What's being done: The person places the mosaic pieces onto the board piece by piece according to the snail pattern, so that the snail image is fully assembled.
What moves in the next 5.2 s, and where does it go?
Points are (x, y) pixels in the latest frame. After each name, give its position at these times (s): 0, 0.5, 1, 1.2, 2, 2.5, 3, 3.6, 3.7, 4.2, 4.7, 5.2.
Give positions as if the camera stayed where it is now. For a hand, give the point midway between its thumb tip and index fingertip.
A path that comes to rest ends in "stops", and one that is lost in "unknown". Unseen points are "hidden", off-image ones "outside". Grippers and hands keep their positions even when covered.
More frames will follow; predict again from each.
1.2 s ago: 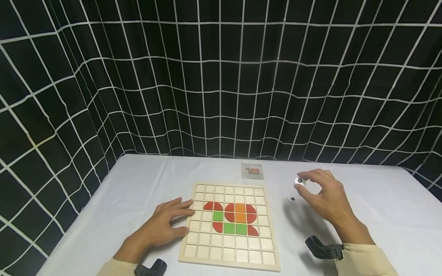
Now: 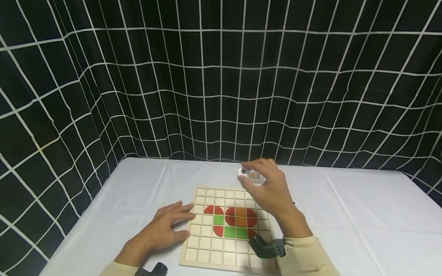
white round eye piece with black dot: (242, 172) (225, 183) (222, 195) (221, 197) (219, 200) stops
right hand: (248, 169) (232, 178) (228, 191) (227, 192) (228, 194) (229, 193) (229, 195) (240, 176) (245, 172) (281, 163) (302, 164) (300, 180)

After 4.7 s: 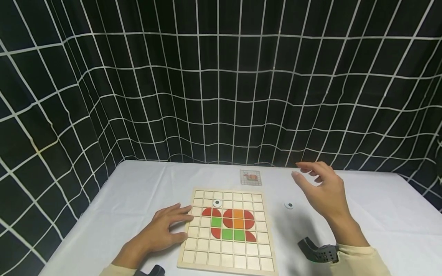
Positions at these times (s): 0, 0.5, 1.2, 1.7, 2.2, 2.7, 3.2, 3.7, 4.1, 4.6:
white round eye piece with black dot: (289, 205) (289, 205) (289, 205) (289, 207) (288, 207) (282, 192) (263, 180) (227, 182) (211, 190) (208, 198)
right hand: (298, 166) (297, 182) (292, 198) (291, 199) (290, 199) (284, 187) (267, 176) (234, 178) (220, 184) (217, 193)

